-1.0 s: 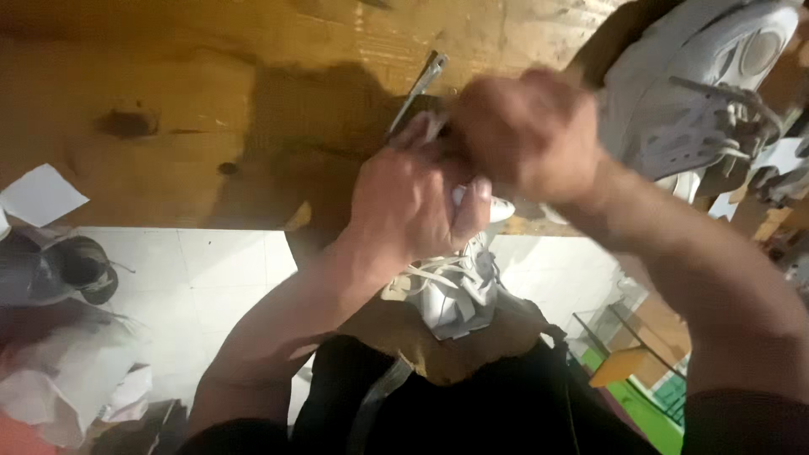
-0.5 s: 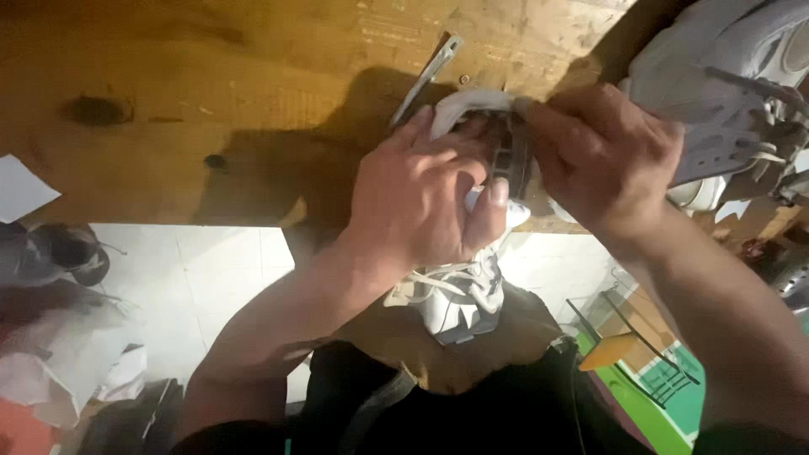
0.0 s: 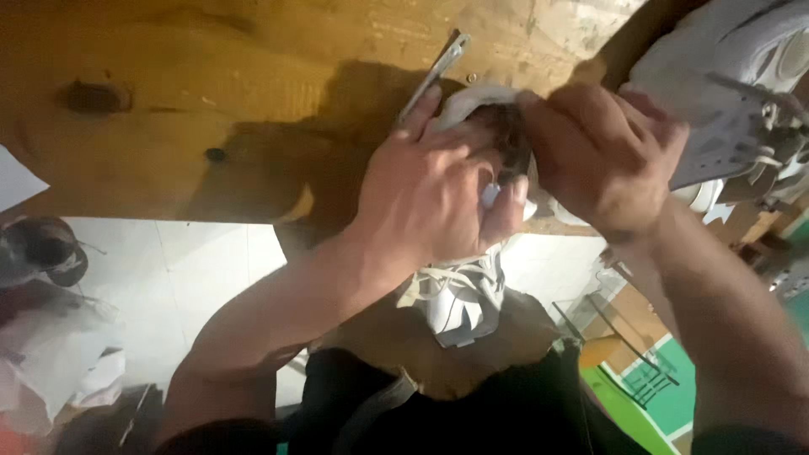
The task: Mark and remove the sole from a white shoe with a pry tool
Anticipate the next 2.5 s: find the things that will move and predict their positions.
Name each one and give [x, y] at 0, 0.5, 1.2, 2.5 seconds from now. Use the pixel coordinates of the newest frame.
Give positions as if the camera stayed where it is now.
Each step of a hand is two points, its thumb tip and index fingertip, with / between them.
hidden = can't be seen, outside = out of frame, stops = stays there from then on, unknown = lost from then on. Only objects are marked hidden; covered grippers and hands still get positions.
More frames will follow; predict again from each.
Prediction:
white lace-up sneaker: [470, 234] [473, 232] [480, 224] [487, 204]
left hand: [517, 184]/[490, 174] [529, 172]/[472, 186] [531, 161]/[473, 181] [511, 227]/[499, 156]
right hand: [511, 111]/[516, 108] [512, 86]/[504, 89] [499, 78]/[509, 89] [535, 71]/[536, 74]

